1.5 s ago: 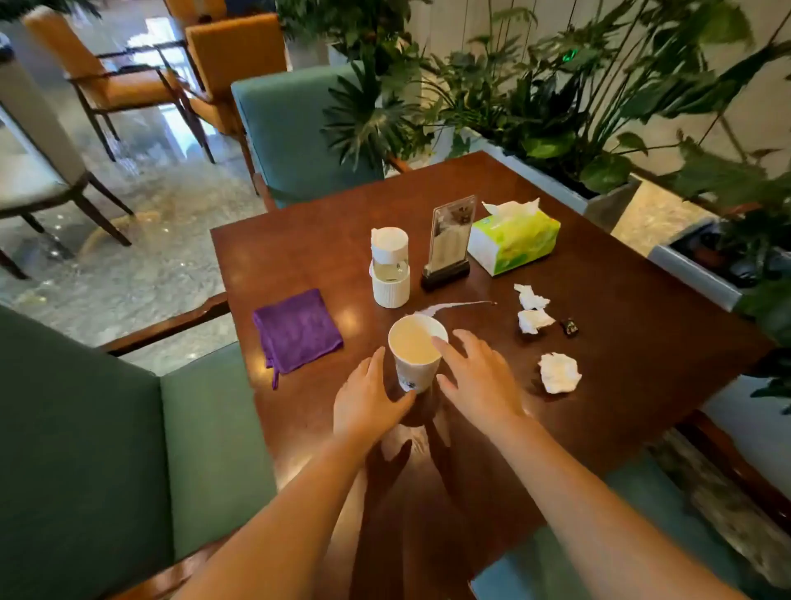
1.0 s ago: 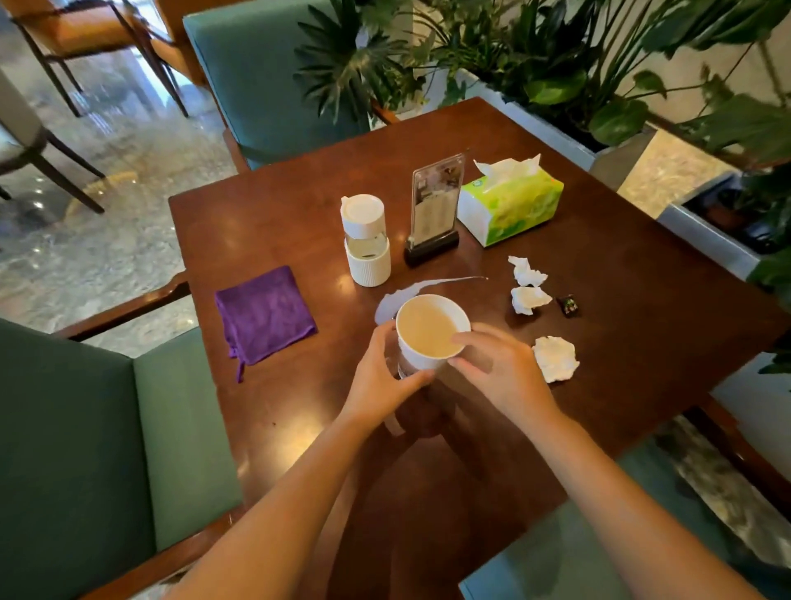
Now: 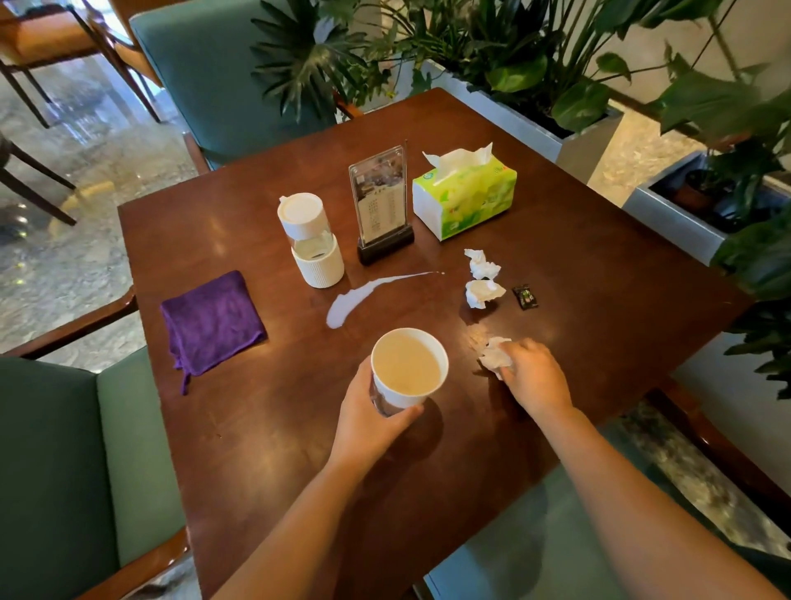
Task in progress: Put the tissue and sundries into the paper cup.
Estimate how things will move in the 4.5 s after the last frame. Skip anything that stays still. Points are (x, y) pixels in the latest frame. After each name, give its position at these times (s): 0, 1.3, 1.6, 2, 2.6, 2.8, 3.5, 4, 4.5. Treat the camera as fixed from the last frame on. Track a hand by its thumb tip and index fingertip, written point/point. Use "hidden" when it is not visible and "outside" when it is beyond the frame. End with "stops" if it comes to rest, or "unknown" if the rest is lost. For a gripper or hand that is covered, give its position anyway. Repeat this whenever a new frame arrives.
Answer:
white paper cup: (407, 370) (440, 331) (440, 330) (444, 334) (430, 330) (426, 331) (422, 328) (415, 330) (392, 329)
large crumpled white tissue: (494, 355) (440, 334) (440, 334) (442, 337) (424, 339) (419, 341) (416, 337) hidden hidden
crumpled white tissue ball: (483, 293) (483, 293) (483, 293) (483, 293) (483, 293) (480, 292) (436, 314) (418, 339) (396, 339)
small black wrapper: (525, 297) (524, 293) (529, 305) (515, 279) hidden hidden hidden hidden hidden
left hand: (425, 410)/(394, 352) (460, 365)/(425, 315) (459, 367)/(425, 315) (464, 369)/(430, 315) (452, 364)/(415, 310) (445, 366)/(411, 312) (446, 358)/(414, 305) (433, 364)/(398, 313) (412, 362)/(375, 313)
right hand: (504, 365)/(503, 346) (520, 303)/(527, 281) (534, 309)/(531, 302) (513, 290)/(517, 275) (497, 284)/(498, 272) (485, 304)/(482, 279) (456, 319)/(432, 307) (468, 287)/(461, 263) (489, 282)/(476, 276)

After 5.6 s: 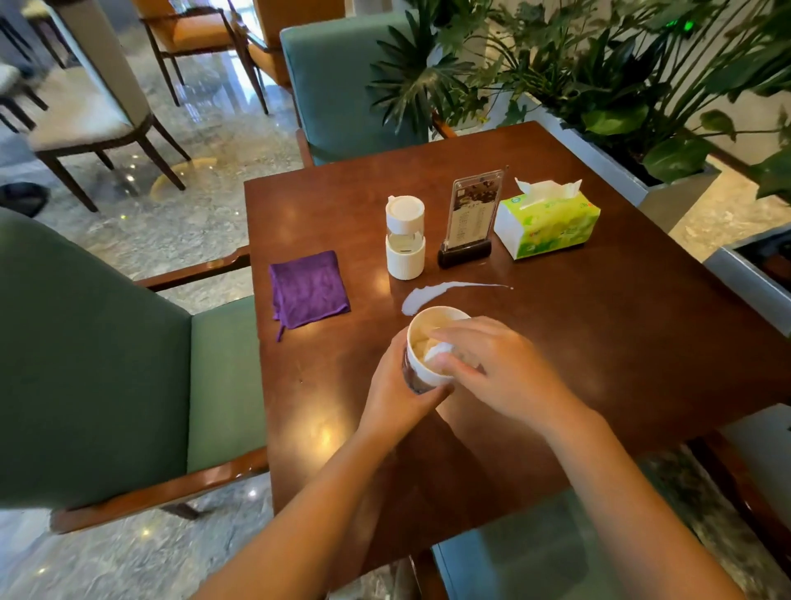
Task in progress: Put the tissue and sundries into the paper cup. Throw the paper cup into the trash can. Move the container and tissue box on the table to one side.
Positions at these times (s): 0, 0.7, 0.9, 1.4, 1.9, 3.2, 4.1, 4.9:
white paper cup: (433, 346) (280, 434) (205, 490) outside (206, 583) outside hidden hidden
small twisted white tissue: (438, 354) (322, 416) (264, 455) outside (215, 583) hidden hidden hidden
left hand: (454, 380)/(424, 325) (340, 445)/(291, 389) (282, 491)/(235, 432) outside/(43, 586) outside/(203, 596) outside (376, 397)/(362, 360) (388, 354)/(371, 328)
right hand: (436, 355)/(426, 334) (333, 439)/(320, 403) (291, 476)/(274, 451) outside outside/(236, 590) outside (431, 398)/(444, 356) (403, 238)/(408, 199)

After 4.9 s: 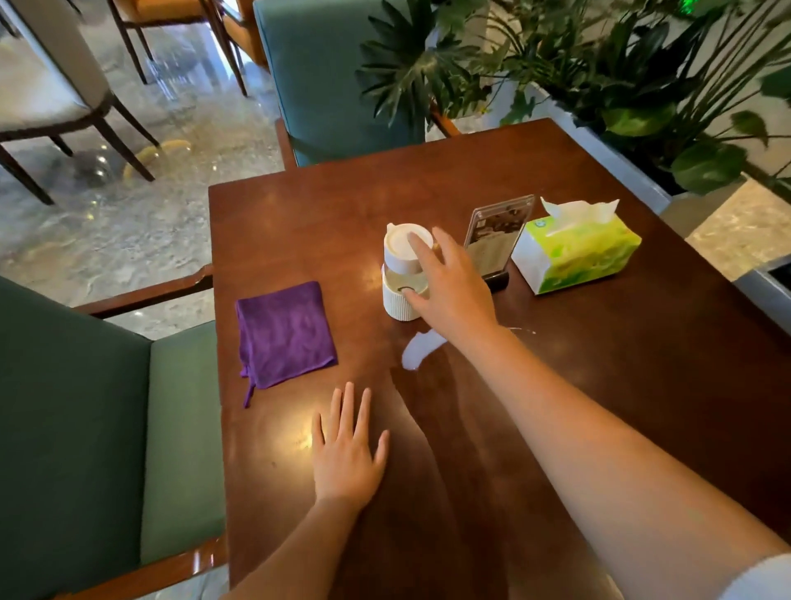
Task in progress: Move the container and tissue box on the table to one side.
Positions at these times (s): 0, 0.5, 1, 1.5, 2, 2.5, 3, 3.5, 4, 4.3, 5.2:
glass bottle with white lid and sleeve: (404, 272) (403, 274) (408, 275) (569, 331) (701, 366) (701, 369) (733, 360) stops
acrylic menu stand with black base: (494, 241) (494, 241) (494, 241) (494, 241) (494, 241) (494, 241) (494, 241) (489, 257) (559, 263) (649, 361) (698, 414)
left hand: (385, 428)/(364, 389) (383, 429)/(364, 388) (395, 423)/(369, 386) (422, 434)/(380, 388) (421, 434)/(380, 390) (421, 434)/(379, 390) (422, 435)/(378, 389) (420, 436)/(379, 397) (423, 433)/(378, 388) (423, 433)/(379, 390) (423, 435)/(386, 393)
right hand: (407, 286)/(413, 234) (399, 269)/(390, 232) (405, 283)/(397, 238) (587, 340)/(599, 292) (709, 363)/(733, 326) (723, 363)/(751, 325) (515, 247)/(527, 191) (526, 224)/(521, 201) (615, 254)/(616, 252) (749, 354)/(750, 351) (790, 410)/outside

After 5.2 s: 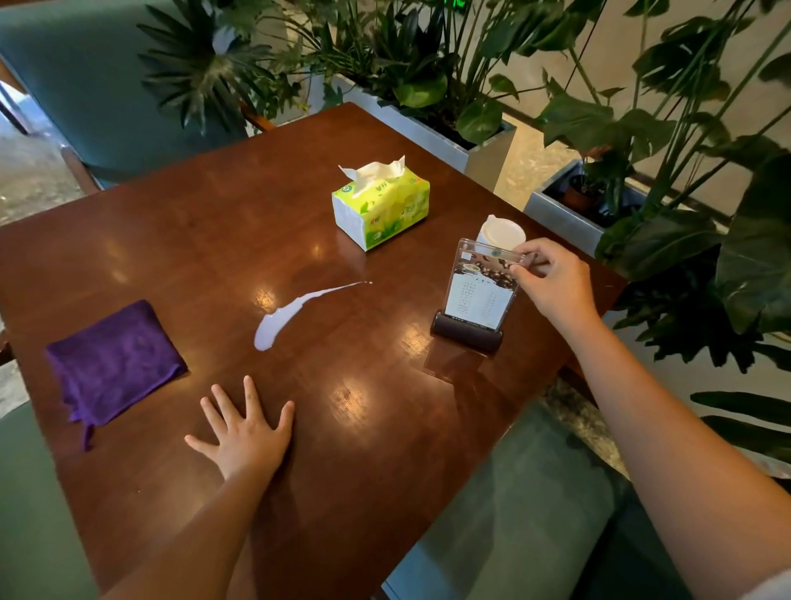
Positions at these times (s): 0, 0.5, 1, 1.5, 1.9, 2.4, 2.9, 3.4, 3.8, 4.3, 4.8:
green tissue pack: (381, 205) (381, 205) (381, 205) (377, 196) (354, 198) (434, 117) (582, 241) (546, 285) (547, 285) stops
left hand: (289, 400)/(244, 378) (362, 384)/(340, 344) (364, 384)/(343, 344) (365, 387)/(344, 344) (365, 385)/(345, 345) (420, 393)/(398, 348) (437, 402)/(410, 357) (435, 402)/(409, 357) (436, 403)/(410, 357) (333, 426)/(320, 420) (112, 439)/(95, 441)
right hand: (514, 267)/(514, 254) (463, 256)/(465, 233) (361, 236)/(361, 193) (360, 231)/(358, 202) (365, 212)/(364, 202) (457, 125)/(469, 109) (592, 254)/(604, 242) (546, 329)/(545, 307) (537, 335)/(547, 295) (415, 409)/(413, 385) (195, 411)/(188, 387)

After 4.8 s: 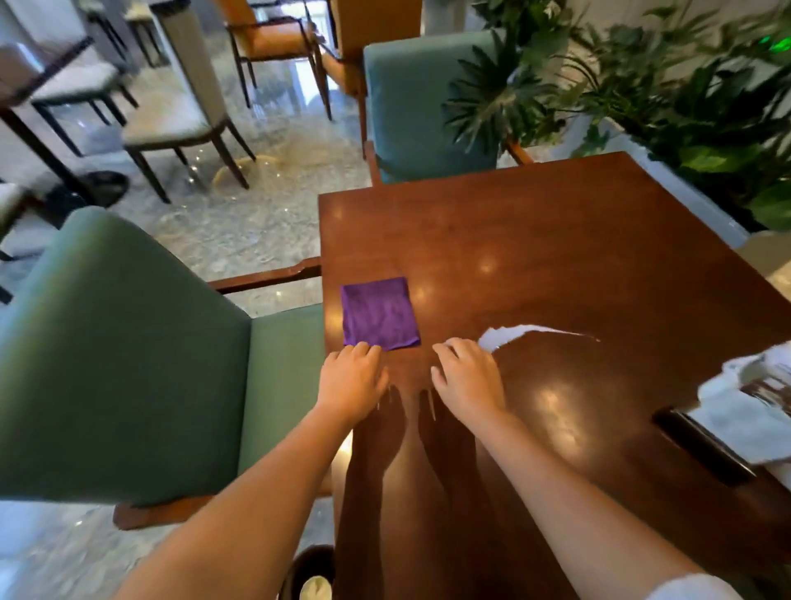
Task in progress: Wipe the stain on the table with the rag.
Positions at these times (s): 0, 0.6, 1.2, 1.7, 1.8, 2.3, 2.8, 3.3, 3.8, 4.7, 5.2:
purple rag: (379, 314) (376, 316) (400, 321) (576, 314) (603, 318) (602, 349) (596, 353) (599, 351) (602, 358) (489, 345) (509, 370)
left hand: (383, 376)/(373, 372) (377, 321)/(373, 295) (396, 330)/(399, 318) (570, 309)/(580, 293) (592, 313)/(603, 299) (595, 353)/(602, 327) (603, 374)/(611, 341) (599, 353)/(610, 329) (536, 320)/(539, 294) (427, 318)/(425, 296) (422, 319)/(423, 297)
right hand: (437, 385)/(438, 365) (387, 315)/(383, 286) (415, 340)/(410, 322) (598, 317)/(599, 300) (622, 321)/(620, 306) (620, 351)/(654, 341) (619, 363)/(649, 340) (628, 364)/(661, 335) (579, 340)/(596, 315) (464, 334)/(466, 311) (487, 353)/(486, 337)

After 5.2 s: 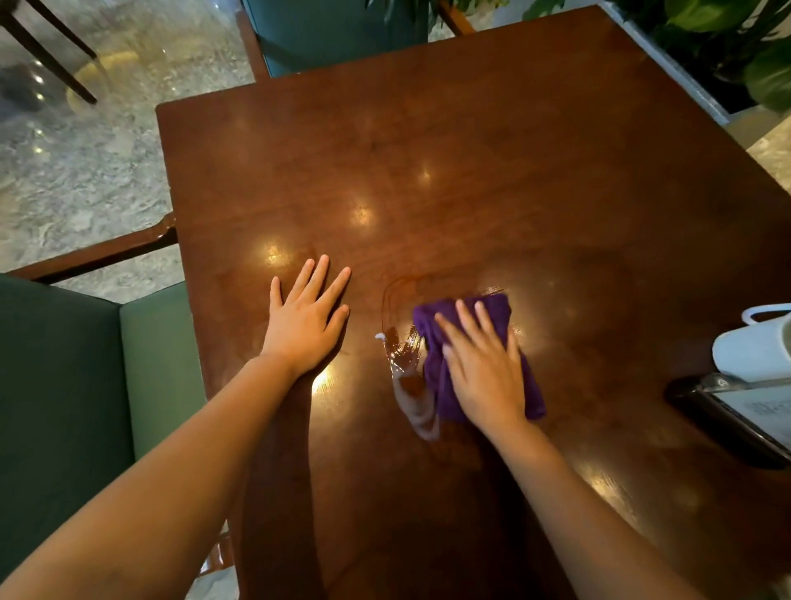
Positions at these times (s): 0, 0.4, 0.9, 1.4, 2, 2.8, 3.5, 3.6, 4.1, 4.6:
purple rag: (477, 358) (427, 343) (422, 470) (468, 392) (415, 375) (482, 384) (399, 425) (394, 486) outside (384, 568)
left hand: (346, 301)/(343, 264) (336, 313)/(326, 275) (325, 351)/(321, 311) (322, 349)/(318, 310) (322, 350)/(319, 310) (321, 348)/(319, 310) (320, 348)/(319, 311) (320, 348)/(319, 311) (323, 352)/(320, 311) (327, 491)/(300, 422)
right hand: (446, 344)/(441, 314) (390, 346)/(376, 311) (393, 460)/(374, 431) (478, 375)/(487, 345) (376, 380)/(368, 332) (440, 377)/(463, 326) (351, 455)/(347, 392) (350, 516)/(341, 446) outside/(340, 558) (397, 580)/(379, 513)

